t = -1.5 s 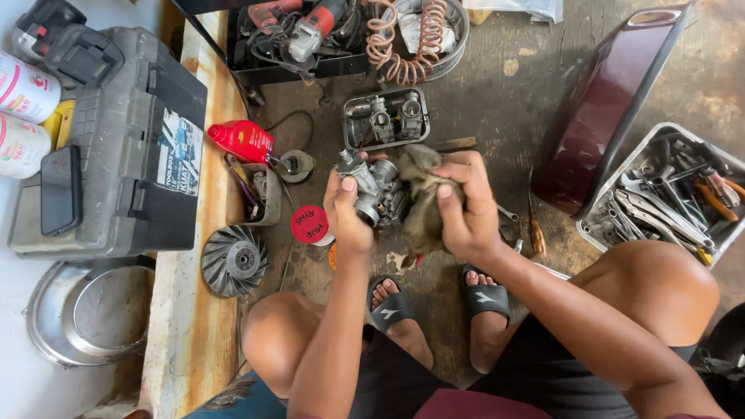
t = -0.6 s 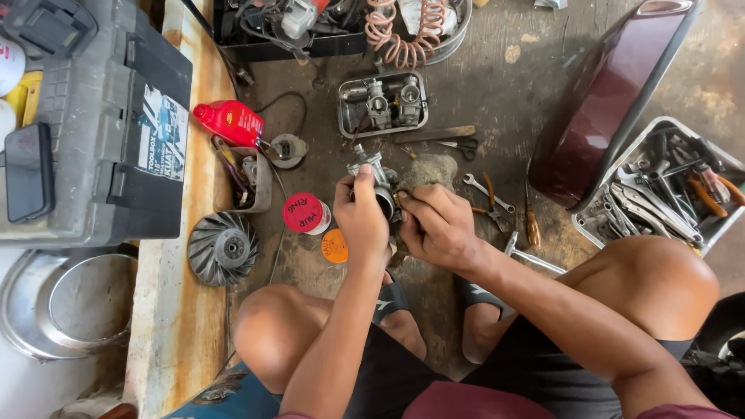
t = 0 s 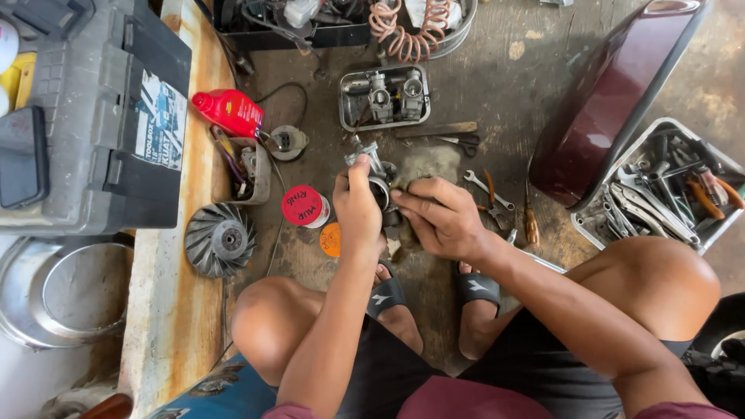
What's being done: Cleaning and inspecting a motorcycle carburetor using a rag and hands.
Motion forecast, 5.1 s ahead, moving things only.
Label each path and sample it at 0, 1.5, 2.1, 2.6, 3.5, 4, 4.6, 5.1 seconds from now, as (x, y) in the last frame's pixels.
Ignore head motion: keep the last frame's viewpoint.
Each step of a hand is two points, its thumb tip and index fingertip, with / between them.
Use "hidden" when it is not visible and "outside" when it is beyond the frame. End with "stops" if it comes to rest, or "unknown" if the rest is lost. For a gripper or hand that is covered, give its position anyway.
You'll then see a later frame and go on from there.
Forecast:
silver carburetor: (375, 184) (383, 190) (385, 185) (387, 179) (391, 184) (390, 179) (389, 186) (384, 181)
dirty olive rag: (428, 169) (444, 187) (435, 185) (429, 160) (431, 182) (425, 180) (441, 189) (432, 170)
left hand: (365, 156)/(368, 173) (340, 169)/(383, 142) (365, 173)/(384, 143) (384, 169)/(385, 157) (381, 177)/(382, 156) (395, 176)/(385, 157) (361, 181)/(378, 147) (384, 187)/(374, 158)
right hand: (405, 206)/(391, 194) (469, 168)/(457, 162) (433, 192)/(427, 180) (423, 193)/(403, 180) (449, 195)/(429, 187) (432, 185)/(415, 181) (463, 185)/(442, 181) (424, 201)/(406, 184)

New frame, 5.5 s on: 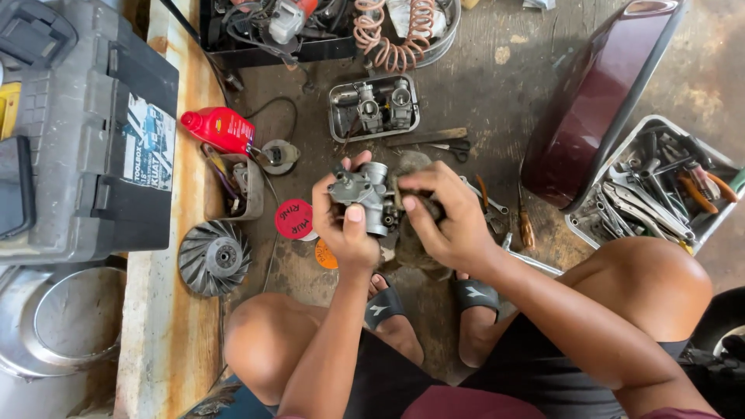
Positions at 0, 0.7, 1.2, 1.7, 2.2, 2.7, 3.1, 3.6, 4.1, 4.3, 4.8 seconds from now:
silver carburetor: (367, 196) (373, 197) (376, 194) (381, 205) (376, 195) (372, 189) (366, 189) (366, 190) (373, 189) (373, 193) (373, 204)
dirty olive rag: (414, 204) (430, 227) (428, 228) (426, 238) (422, 231) (419, 200) (420, 212) (417, 192) (418, 192) (420, 211) (437, 211)
left hand: (355, 204)/(347, 164) (384, 213)/(358, 166) (391, 206)/(365, 165) (401, 220)/(367, 173) (368, 201)/(366, 164) (369, 195)/(363, 170) (363, 196)/(354, 169) (370, 199)/(352, 168) (379, 195)/(354, 164) (353, 193)/(354, 168) (330, 200)/(367, 161)
right hand: (409, 200)/(400, 185) (414, 206)/(406, 185) (403, 201)/(397, 186) (404, 210)/(402, 195) (408, 205)/(409, 194) (414, 199)/(395, 200) (401, 211)/(391, 193) (403, 211)/(388, 196) (413, 201)/(394, 193) (435, 189)/(421, 188) (444, 180)/(432, 159)

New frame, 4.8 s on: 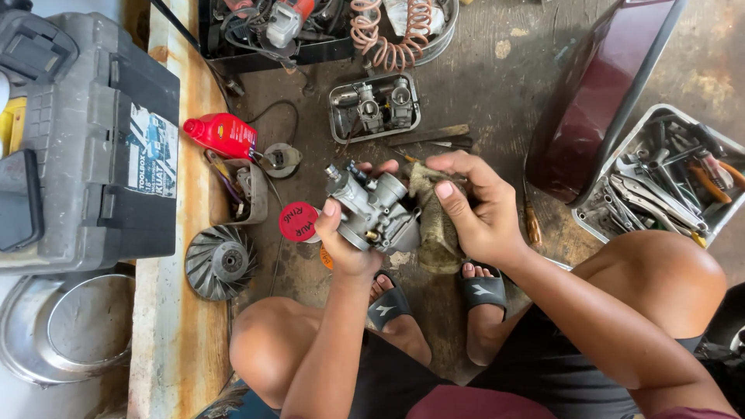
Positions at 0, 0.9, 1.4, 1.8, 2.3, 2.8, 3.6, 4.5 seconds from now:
silver carburetor: (372, 209) (387, 222) (371, 220) (377, 212) (385, 209) (384, 211) (384, 209) (390, 214)
dirty olive rag: (435, 216) (433, 238) (451, 213) (445, 210) (437, 219) (427, 220) (427, 224) (439, 233)
left hand: (330, 207)/(366, 167) (359, 193)/(392, 183) (329, 193)/(385, 179) (334, 186)/(383, 174) (351, 186)/(370, 183) (372, 201)/(372, 183) (364, 195)/(360, 185) (368, 197)/(383, 188)
right hand: (442, 185)/(430, 165) (418, 215)/(403, 221) (487, 162)/(469, 165) (459, 176)/(459, 164) (419, 207)/(406, 197) (414, 221)/(407, 182) (411, 207)/(420, 199) (427, 224)/(435, 211)

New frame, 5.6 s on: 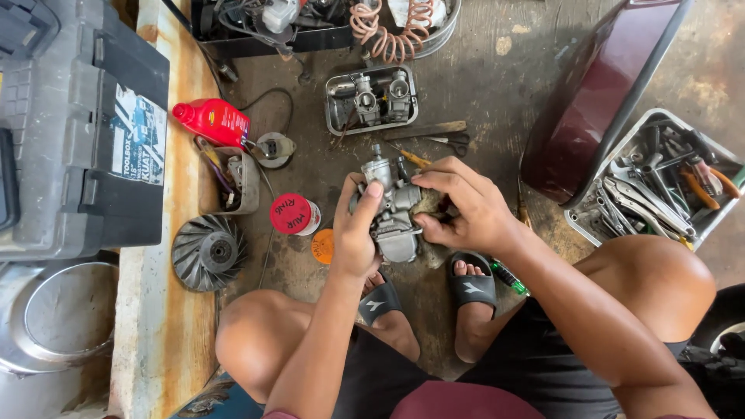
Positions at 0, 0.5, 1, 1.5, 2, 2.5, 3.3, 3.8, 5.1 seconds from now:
silver carburetor: (392, 208) (395, 211) (392, 199) (382, 210) (365, 218) (372, 213) (368, 206) (382, 199) (390, 186)
dirty olive rag: (433, 213) (432, 222) (455, 198) (465, 198) (449, 210) (437, 217) (421, 252) (448, 193) (426, 186)
left hand: (377, 189)/(373, 180) (393, 196)/(380, 194) (384, 189)/(370, 185) (342, 189)/(386, 175) (318, 201)/(371, 190) (344, 206)/(372, 175) (385, 221)/(360, 186) (409, 222)/(367, 185) (357, 181)/(368, 177)
right hand: (415, 217)/(416, 177) (414, 204)/(415, 191) (487, 145)/(475, 163) (495, 155)/(476, 159) (452, 210)/(474, 188) (470, 247)/(460, 234) (410, 231)/(387, 225) (427, 204)/(442, 181) (404, 226)/(400, 220)

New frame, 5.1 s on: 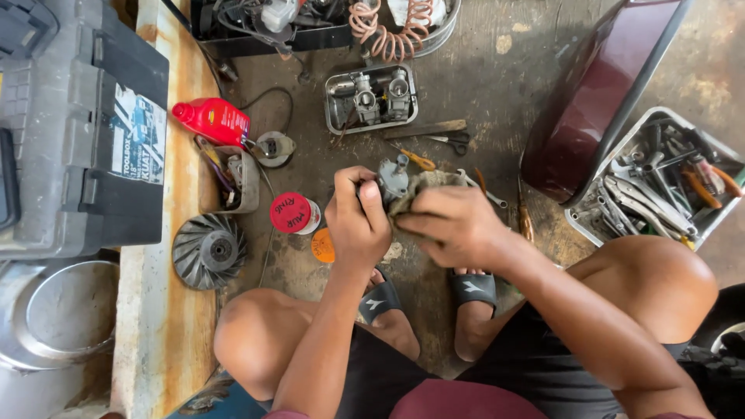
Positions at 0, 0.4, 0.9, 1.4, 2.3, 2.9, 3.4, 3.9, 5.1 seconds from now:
silver carburetor: (393, 189) (393, 201) (393, 199) (391, 196) (395, 208) (402, 208) (401, 219) (404, 219) (396, 219)
dirty olive rag: (431, 189) (465, 196) (440, 191) (418, 226) (440, 188) (436, 191) (428, 211) (441, 216) (429, 226)
left hand: (361, 182)/(372, 178) (359, 197)/(380, 188) (351, 187)/(377, 186) (357, 181)/(375, 190) (346, 181)/(381, 180) (394, 197)/(395, 171) (397, 201)/(397, 185) (398, 209)/(400, 189) (389, 194)/(393, 187)
right hand: (407, 229)/(403, 223) (476, 178)/(474, 170) (414, 219)/(405, 208) (410, 213)/(395, 209) (435, 192)/(426, 180) (428, 210)/(421, 178) (420, 219)/(411, 210) (451, 210)/(431, 211) (417, 229)/(407, 223)

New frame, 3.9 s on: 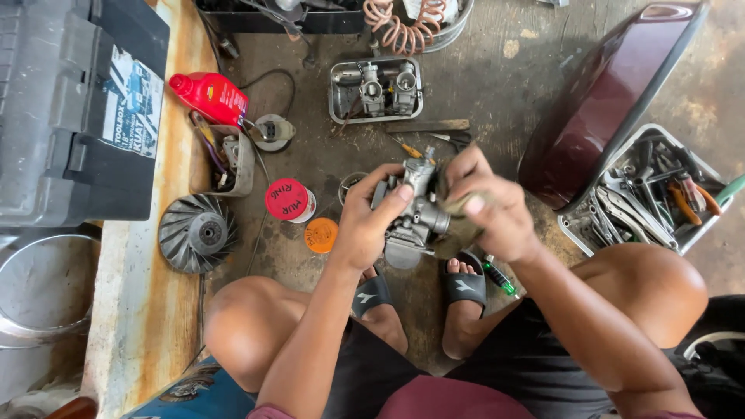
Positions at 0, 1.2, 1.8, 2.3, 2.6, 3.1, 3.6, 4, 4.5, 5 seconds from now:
silver carburetor: (413, 211) (405, 210) (404, 197) (408, 198) (408, 195) (407, 195) (405, 190) (400, 187) (403, 191) (404, 207)
dirty olive rag: (456, 209) (443, 219) (451, 206) (452, 207) (455, 204) (457, 215) (448, 213) (444, 215) stops
left hand: (409, 199)/(410, 180) (401, 183)/(403, 177) (393, 175)/(392, 165) (401, 183)/(401, 167) (408, 195)/(406, 166) (399, 196)/(396, 161) (401, 177)/(393, 158) (400, 178)/(388, 158) (405, 179)/(393, 161) (400, 186)/(396, 174)
right hand: (469, 204)/(446, 204) (431, 221)/(420, 214) (468, 181)/(442, 184) (460, 202)/(437, 197) (453, 214)/(434, 197) (445, 218)/(448, 205) (432, 199)/(426, 188) (427, 210)/(420, 198) (421, 205)/(419, 198) (427, 220)/(417, 217)

